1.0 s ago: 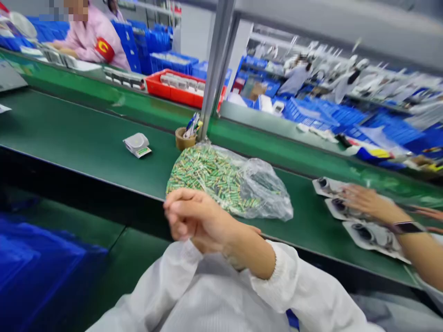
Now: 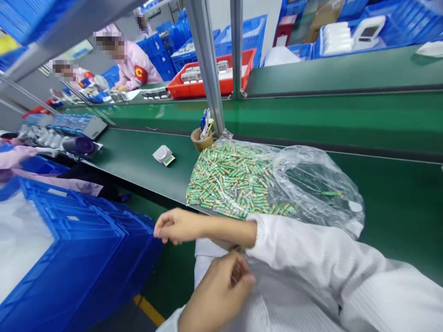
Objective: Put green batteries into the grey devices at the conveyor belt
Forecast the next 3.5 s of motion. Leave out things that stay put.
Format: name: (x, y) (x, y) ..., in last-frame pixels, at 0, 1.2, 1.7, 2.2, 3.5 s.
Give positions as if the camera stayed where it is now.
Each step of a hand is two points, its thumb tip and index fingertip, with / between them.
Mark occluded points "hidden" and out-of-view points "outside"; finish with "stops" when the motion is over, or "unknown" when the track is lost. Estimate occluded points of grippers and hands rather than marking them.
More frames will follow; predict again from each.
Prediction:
left hand: (252, 262)/(251, 265) (135, 214)/(155, 227) unknown
right hand: (158, 228)/(156, 230) (83, 232)/(83, 235) unknown

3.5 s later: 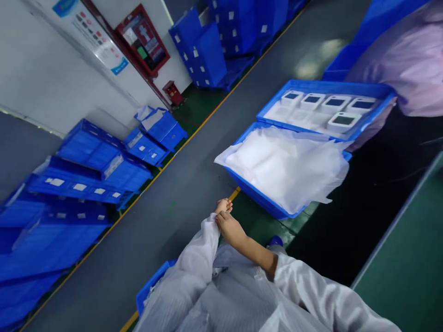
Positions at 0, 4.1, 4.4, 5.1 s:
right hand: (218, 222)/(215, 226) (85, 260)/(87, 261) (83, 269)/(96, 267) (59, 280)/(73, 275)

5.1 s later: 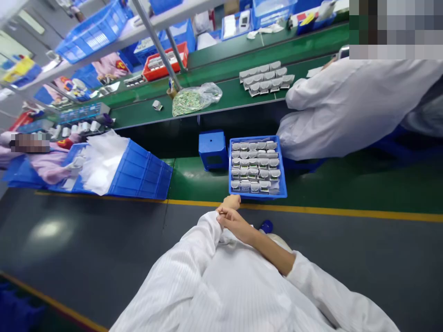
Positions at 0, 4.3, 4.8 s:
right hand: (214, 218)/(216, 218) (231, 162)/(235, 172) (254, 155)/(259, 165)

